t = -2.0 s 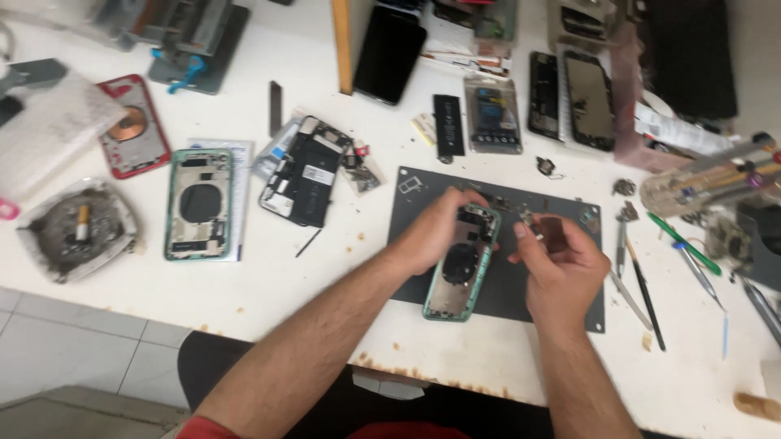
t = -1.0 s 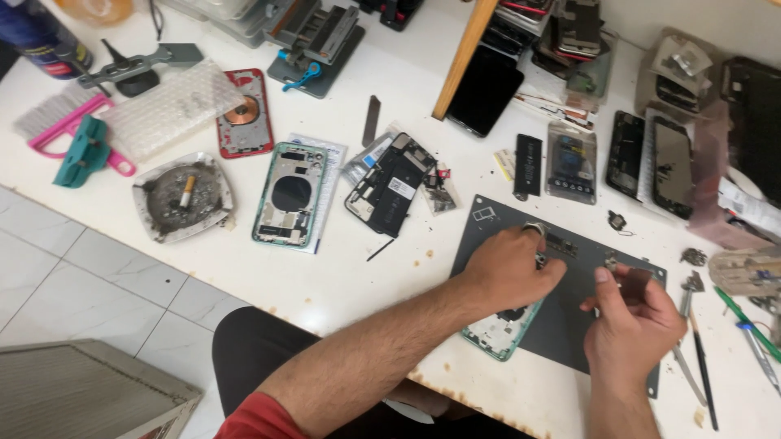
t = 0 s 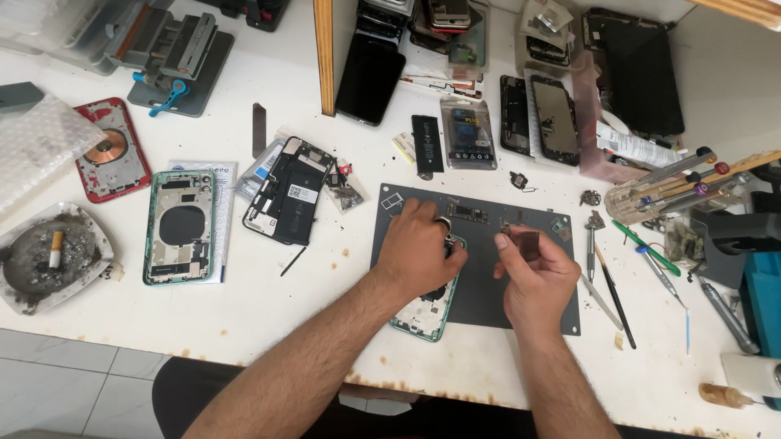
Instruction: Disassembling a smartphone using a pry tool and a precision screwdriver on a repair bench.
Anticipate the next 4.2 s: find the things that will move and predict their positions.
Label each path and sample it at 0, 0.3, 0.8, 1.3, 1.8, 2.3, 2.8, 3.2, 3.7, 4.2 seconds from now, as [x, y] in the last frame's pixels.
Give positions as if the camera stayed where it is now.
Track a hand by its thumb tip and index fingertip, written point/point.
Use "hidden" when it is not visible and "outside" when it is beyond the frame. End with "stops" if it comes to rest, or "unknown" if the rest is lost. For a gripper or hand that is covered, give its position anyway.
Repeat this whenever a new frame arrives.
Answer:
teal phone housing with round black pad: [179, 227] [179, 227] [179, 227] [179, 227] [179, 227] [172, 216] [231, 234] [375, 259] [411, 274] [438, 284]
small metal bracket: [506, 228] [510, 227] [509, 221] [515, 216] [507, 218] [506, 219] [504, 223] [498, 226] [491, 230] [452, 239]
left hand: [454, 248]/[439, 249] [455, 249]/[439, 247] [449, 228]/[443, 231] [308, 186]/[292, 163] [224, 220]/[170, 232] [212, 233]/[150, 226] [273, 258]/[178, 214] [422, 296]/[346, 238] [418, 266]/[402, 240] [415, 289]/[424, 256]
right hand: [497, 240]/[509, 231] [499, 239]/[512, 231] [504, 230]/[512, 229] [513, 228]/[520, 227] [504, 234]/[511, 229] [499, 232]/[512, 222] [498, 235]/[511, 225] [493, 239]/[505, 229] [485, 244]/[496, 232] [454, 254]/[463, 243]

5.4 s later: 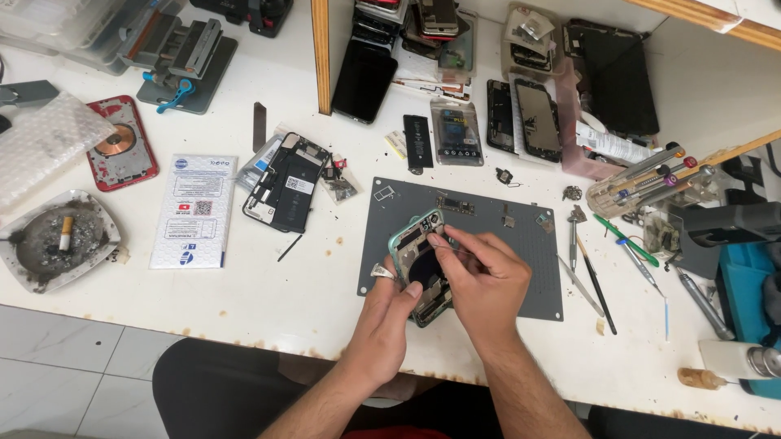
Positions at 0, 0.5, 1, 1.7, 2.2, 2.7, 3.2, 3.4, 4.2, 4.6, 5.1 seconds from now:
teal phone housing with round black pad: [425, 267] [419, 267] [173, 209] [192, 219] stops
small metal bracket: [433, 224] [445, 224] [485, 223] [456, 252] [448, 268] [432, 221] [431, 204] [427, 201] [437, 213] stops
left hand: [415, 284]/[427, 246] [411, 281]/[411, 245] [172, 184]/[129, 178] [402, 261]/[404, 234] [451, 284]/[452, 262] [431, 234]/[434, 222] [429, 208]/[430, 201] [425, 208]/[427, 200] [436, 224]/[434, 212] stops
right hand: [434, 239]/[445, 228] [444, 241]/[454, 231] [481, 241]/[494, 232] [453, 264]/[463, 251] [445, 285]/[453, 270] [550, 246]/[536, 233] [556, 270]/[566, 259] [537, 262]/[544, 250] [506, 261]/[511, 250] [503, 262]/[508, 247] [503, 263]/[504, 243]

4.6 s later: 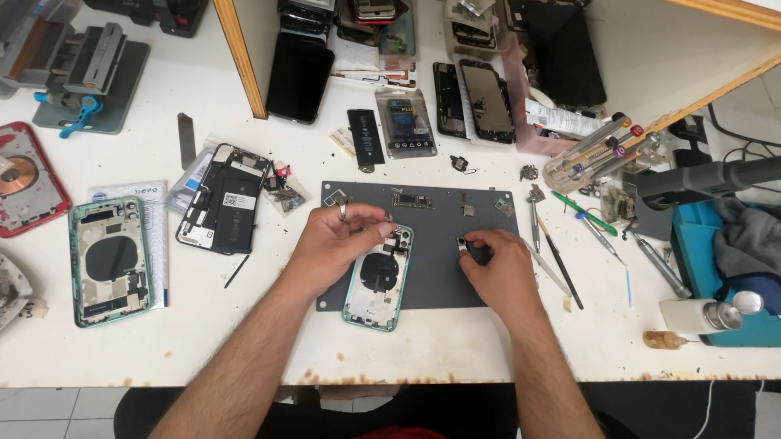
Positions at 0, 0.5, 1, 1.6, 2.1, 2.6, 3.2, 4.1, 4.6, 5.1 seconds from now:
small metal bracket: [389, 219] [390, 219] [392, 222] [402, 236] [402, 235] [402, 233] [401, 234] hidden hidden hidden
small white and black phone component: [463, 245] [462, 245] [460, 242] [413, 235] [408, 233] [408, 231] [407, 232] [404, 239] [396, 234] [392, 234]
left hand: [388, 234]/[386, 219] [389, 234]/[387, 218] [390, 235]/[388, 218] [396, 250]/[397, 229] [398, 249]/[399, 231] [395, 247]/[398, 230] [394, 244]/[398, 228] [396, 246]/[401, 233] [386, 236]/[394, 226] [378, 234]/[385, 225]
right hand: [465, 256]/[469, 239] [465, 257]/[464, 236] [465, 255]/[469, 239] [416, 248]/[426, 244] [412, 246]/[418, 239] [409, 249]/[409, 241] [406, 250]/[406, 243] [415, 261]/[416, 234] [398, 287]/[414, 235] [403, 317]/[431, 245]

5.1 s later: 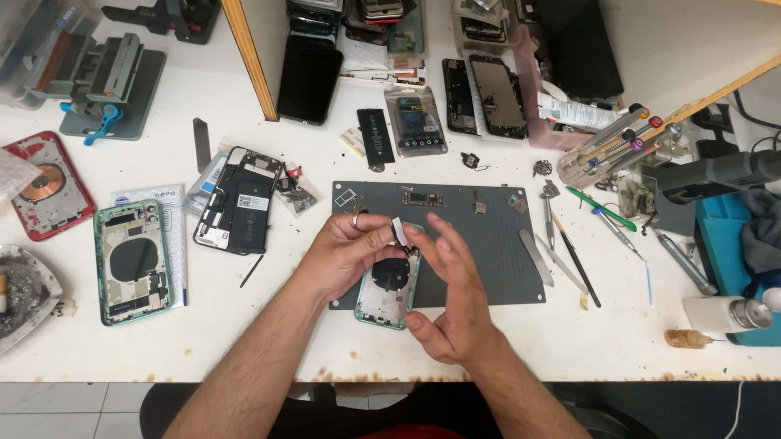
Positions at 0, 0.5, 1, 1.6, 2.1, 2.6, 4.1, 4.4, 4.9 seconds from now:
small white and black phone component: [400, 233] [402, 245] [408, 254] [410, 254] [413, 254] [417, 250] [431, 235] [435, 234] [430, 228]
left hand: [387, 234]/[394, 224] [395, 243]/[407, 236] [402, 254]/[413, 247] [405, 254]/[414, 245] [405, 254]/[415, 245] [403, 254]/[413, 244] [370, 220]/[380, 215] [369, 225]/[371, 222] [314, 230]/[321, 239]
right hand: [411, 317]/[438, 245] [429, 246]/[422, 218] [415, 244]/[405, 225] [415, 248]/[408, 230] [420, 248]/[410, 232] [417, 246]/[409, 232] [432, 232]/[431, 221] [438, 235]/[435, 223] [430, 231]/[429, 219]

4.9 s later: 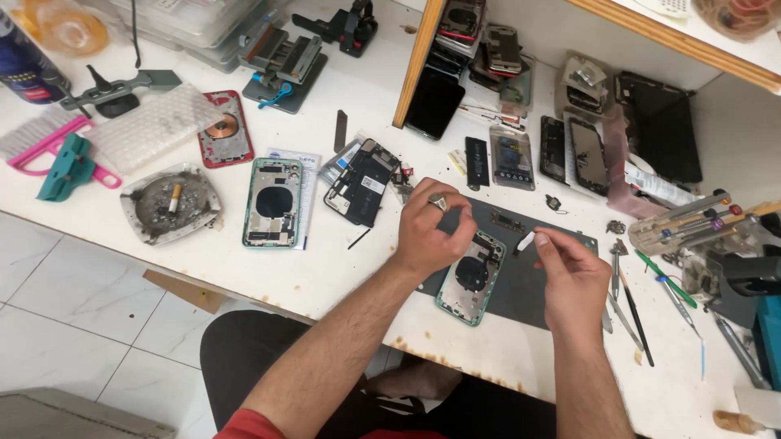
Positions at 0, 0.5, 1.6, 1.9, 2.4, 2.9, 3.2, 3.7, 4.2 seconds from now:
small white and black phone component: [525, 243] [401, 186] [298, 169] [298, 170] [301, 170] [317, 169] stops
left hand: [462, 206]/[468, 213] [277, 219]/[264, 218] [295, 224]/[275, 206] [295, 224]/[275, 205] [295, 224]/[277, 208] [304, 223]/[283, 206] [328, 217]/[316, 209] [492, 270]/[460, 269] [498, 285]/[461, 246]
right hand: [539, 238]/[540, 228] [408, 178]/[407, 169] [303, 155]/[299, 152] [305, 157]/[302, 154] [308, 160]/[304, 157] [371, 145]/[370, 139] [538, 191]/[538, 185] [641, 289]/[631, 272] [616, 285]/[619, 278]

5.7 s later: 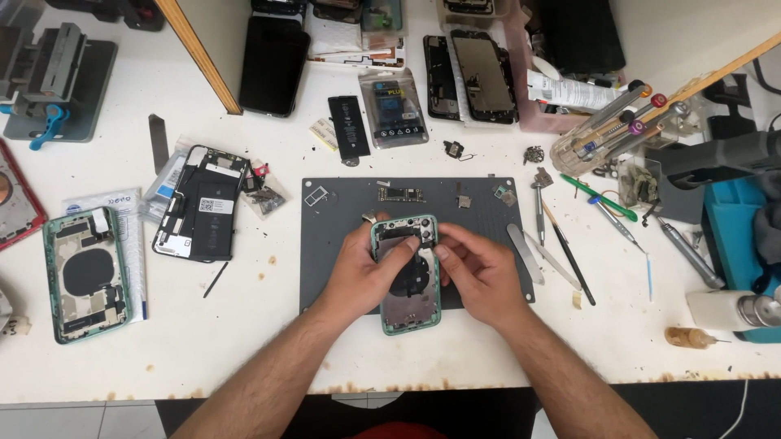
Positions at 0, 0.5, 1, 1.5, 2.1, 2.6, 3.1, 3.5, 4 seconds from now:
teal phone housing with black coil and cables: [406, 273] [404, 278] [405, 279] [404, 279] [405, 278] [404, 278] [391, 268] [387, 265] [392, 276]
left hand: [411, 245]/[407, 247] [412, 238]/[404, 251] [410, 241]/[402, 253] [399, 233]/[402, 252] [402, 234]/[405, 248] [403, 235]/[406, 248] [395, 224]/[396, 234] [385, 219]/[383, 229] [397, 240]/[388, 245]
right hand: [442, 253]/[438, 225] [440, 261]/[437, 232] [442, 262]/[438, 233] [441, 262]/[438, 232] [442, 262]/[438, 232] [441, 262]/[439, 233] [565, 218]/[573, 203] [644, 225]/[650, 211] [613, 224]/[622, 204]

